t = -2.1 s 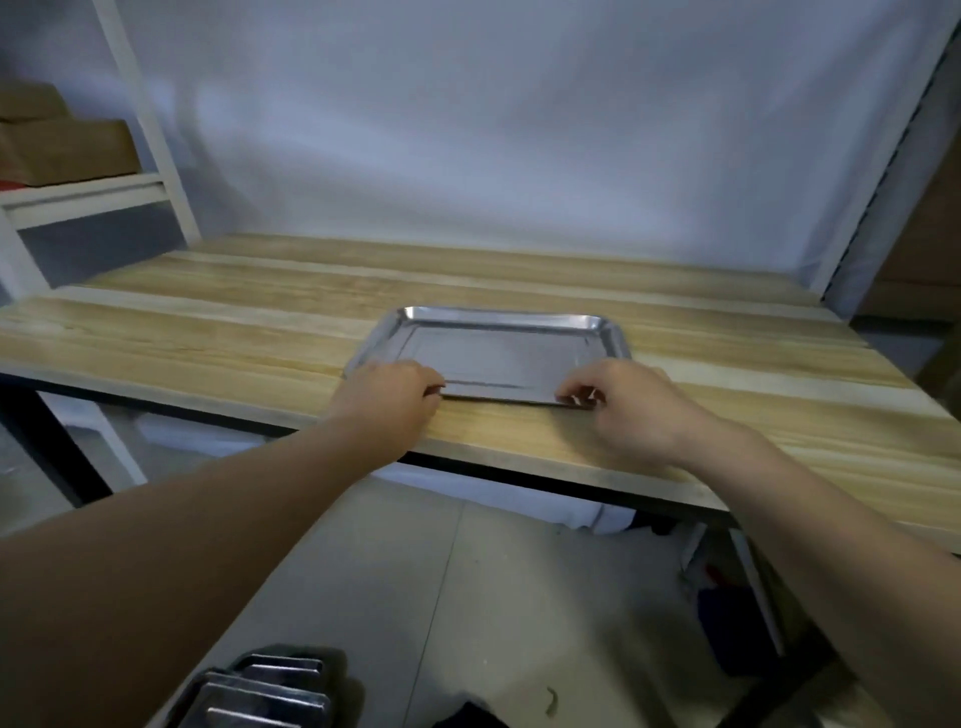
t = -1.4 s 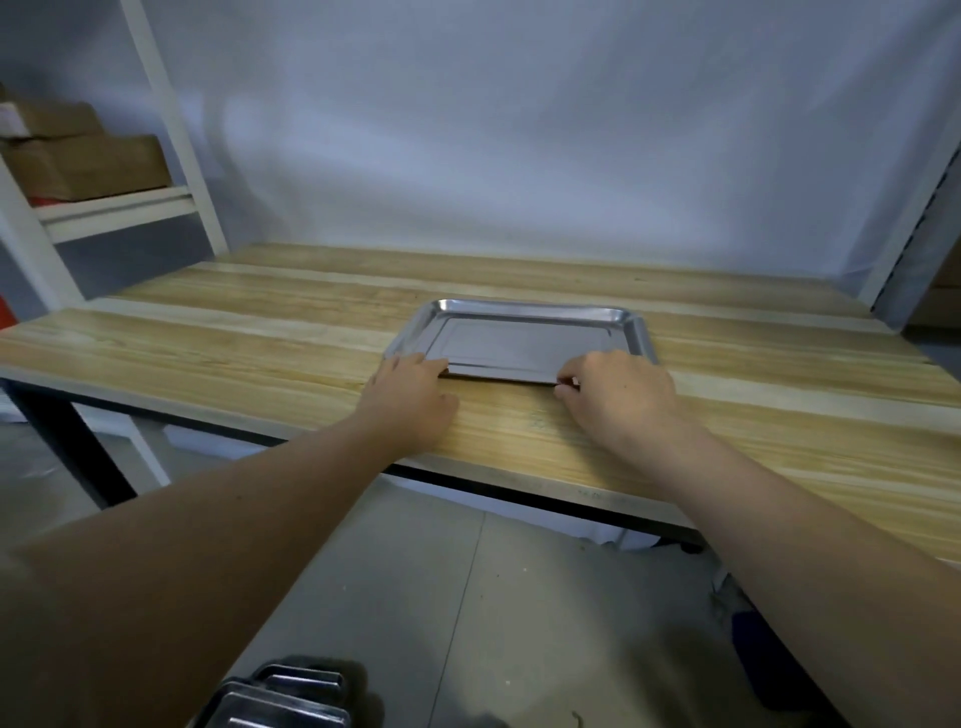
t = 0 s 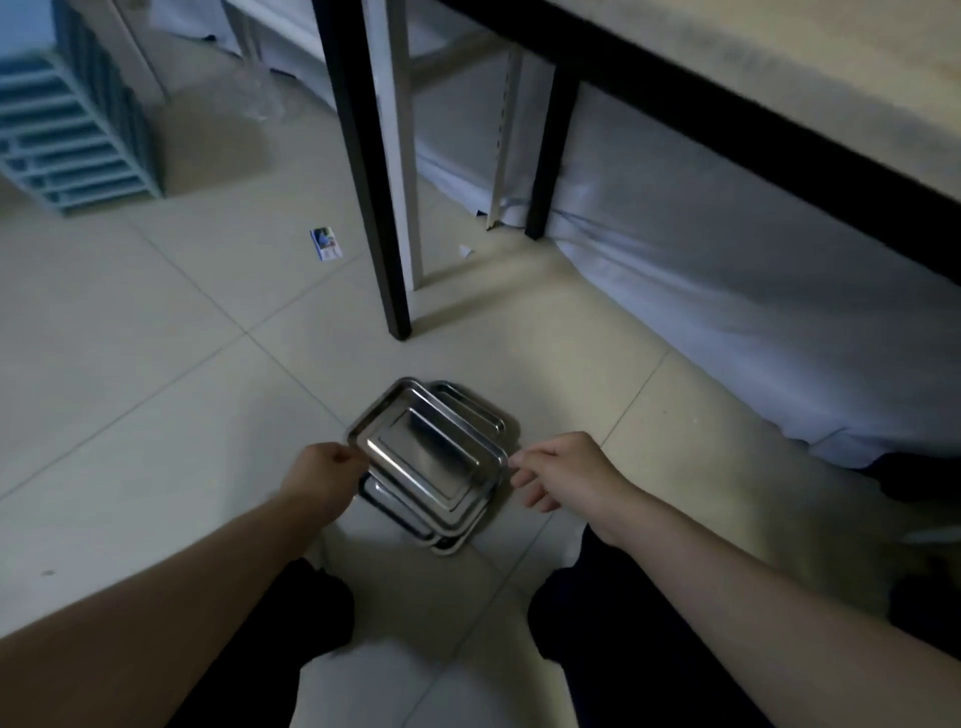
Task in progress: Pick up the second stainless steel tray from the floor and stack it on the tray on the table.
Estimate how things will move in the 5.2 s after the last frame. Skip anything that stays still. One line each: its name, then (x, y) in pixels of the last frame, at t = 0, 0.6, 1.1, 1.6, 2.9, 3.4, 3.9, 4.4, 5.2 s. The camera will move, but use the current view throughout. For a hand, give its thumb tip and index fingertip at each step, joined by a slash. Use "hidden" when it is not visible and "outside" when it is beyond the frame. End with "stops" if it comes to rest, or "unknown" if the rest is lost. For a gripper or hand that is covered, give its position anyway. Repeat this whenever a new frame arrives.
stainless steel tray: (428, 452) (428, 452) (420, 447) (421, 454) (422, 381) (553, 177) outside outside outside
left hand: (358, 464)/(369, 472) (367, 503)/(374, 508) (392, 481)/(395, 490) (400, 492)/(403, 491) (314, 356)/(323, 394) (273, 115)/(349, 251) outside outside outside
right hand: (517, 459)/(509, 472) (478, 466)/(485, 459) (482, 458)/(495, 444) (489, 461)/(487, 458) (554, 446)/(553, 458) (783, 427)/(706, 425) outside outside outside

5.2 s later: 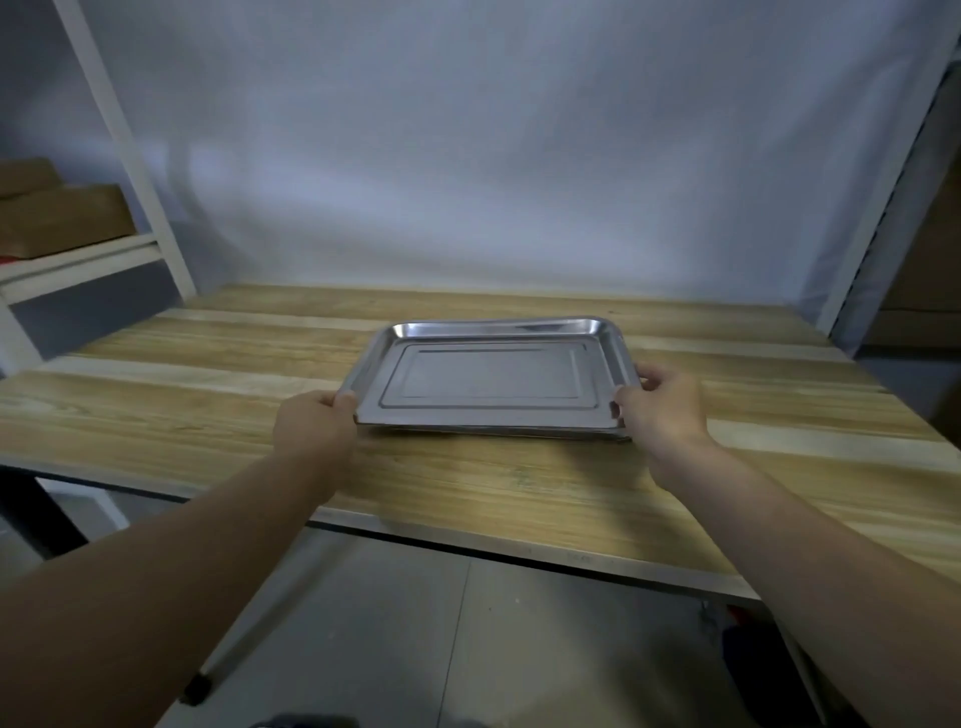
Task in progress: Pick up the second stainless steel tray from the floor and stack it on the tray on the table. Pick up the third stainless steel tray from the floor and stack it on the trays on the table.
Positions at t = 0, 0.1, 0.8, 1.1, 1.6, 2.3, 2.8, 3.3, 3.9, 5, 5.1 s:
stainless steel tray: (493, 375) (491, 383) (502, 391) (503, 391) (508, 390) (490, 370) stops
left hand: (346, 390)/(353, 405) (349, 396)/(355, 411) (372, 394)/(383, 413) (373, 397)/(378, 404) (419, 422)/(425, 407) (335, 450)/(333, 420) (100, 567)/(108, 534) outside outside outside outside
right hand: (621, 387)/(625, 361) (615, 396)/(619, 371) (620, 402)/(623, 392) (600, 406)/(603, 378) (504, 421)/(496, 425) (436, 457)/(444, 418) (198, 607)/(186, 578) (188, 724)/(174, 712) outside outside outside

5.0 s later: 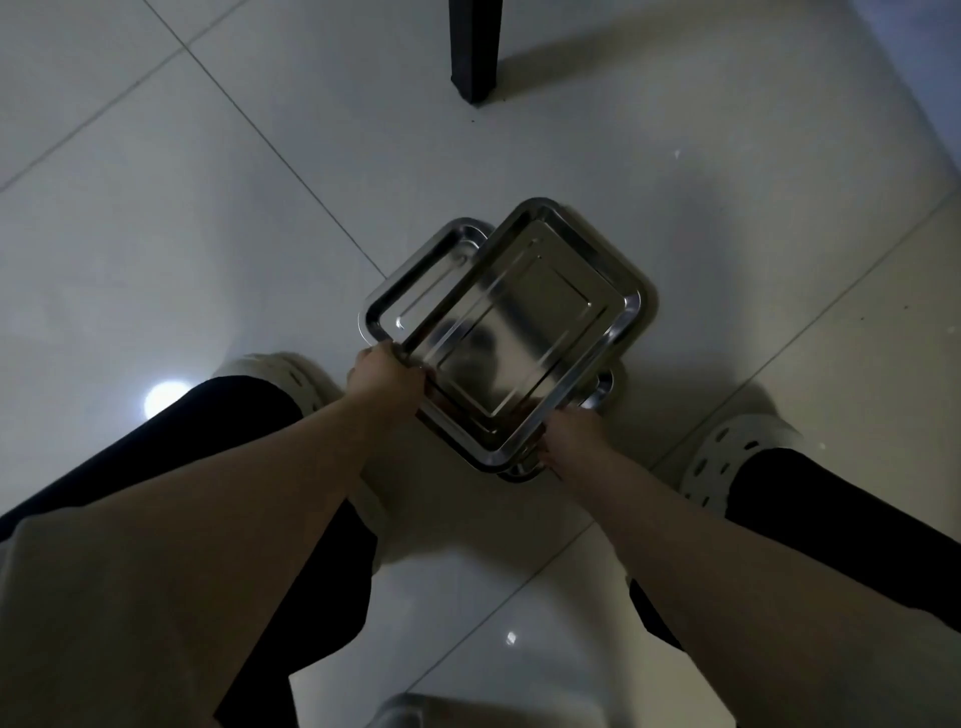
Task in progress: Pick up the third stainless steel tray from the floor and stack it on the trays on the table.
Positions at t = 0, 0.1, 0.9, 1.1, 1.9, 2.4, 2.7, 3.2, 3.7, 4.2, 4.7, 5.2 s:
stainless steel tray: (518, 332) (519, 332) (521, 335) (515, 336) (672, 335) hidden hidden hidden hidden hidden hidden hidden
left hand: (413, 369)/(410, 359) (414, 373)/(414, 366) (415, 363)/(396, 347) (412, 361)/(390, 337) (499, 389)/(491, 435) unknown
right hand: (546, 415)/(535, 421) (547, 413)/(540, 419) (532, 407)/(536, 410) (536, 404)/(536, 406) (804, 464)/(769, 432) unknown

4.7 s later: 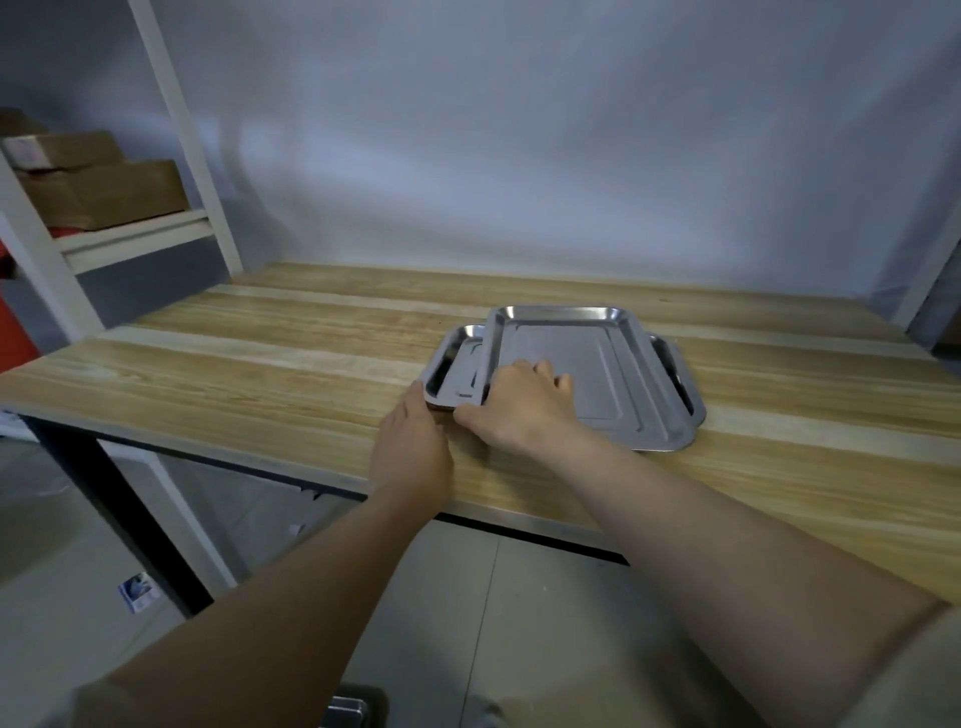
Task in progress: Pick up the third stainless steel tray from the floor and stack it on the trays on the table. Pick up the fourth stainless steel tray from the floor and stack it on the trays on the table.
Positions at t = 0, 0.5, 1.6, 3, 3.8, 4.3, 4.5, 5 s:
stainless steel tray: (574, 375) (550, 363) (571, 379) stops
left hand: (433, 427)/(431, 384) (432, 428)/(406, 359) (453, 412)/(438, 381) outside outside outside outside outside
right hand: (453, 400)/(485, 404) (618, 410)/(584, 402) (511, 415)/(522, 394) outside outside outside outside outside

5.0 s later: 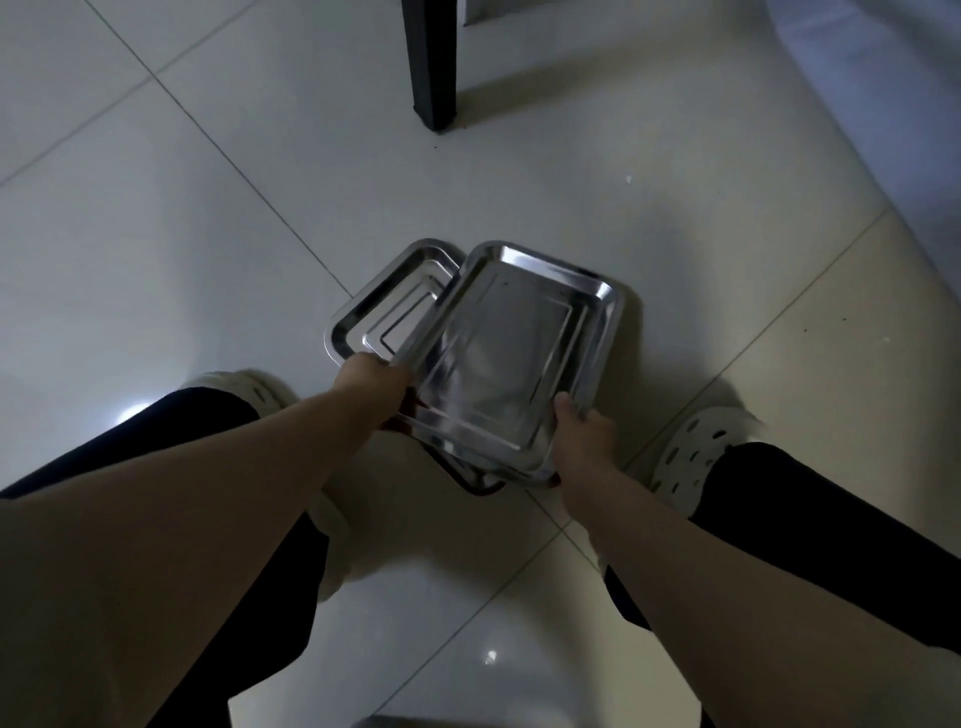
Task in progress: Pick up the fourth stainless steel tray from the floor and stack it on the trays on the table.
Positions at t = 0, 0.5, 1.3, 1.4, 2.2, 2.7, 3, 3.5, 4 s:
stainless steel tray: (508, 360) (578, 370) hidden hidden hidden hidden hidden hidden hidden
left hand: (405, 374)/(404, 392) (439, 352)/(435, 432) unknown
right hand: (557, 389)/(556, 411) (729, 450)/(699, 458) unknown

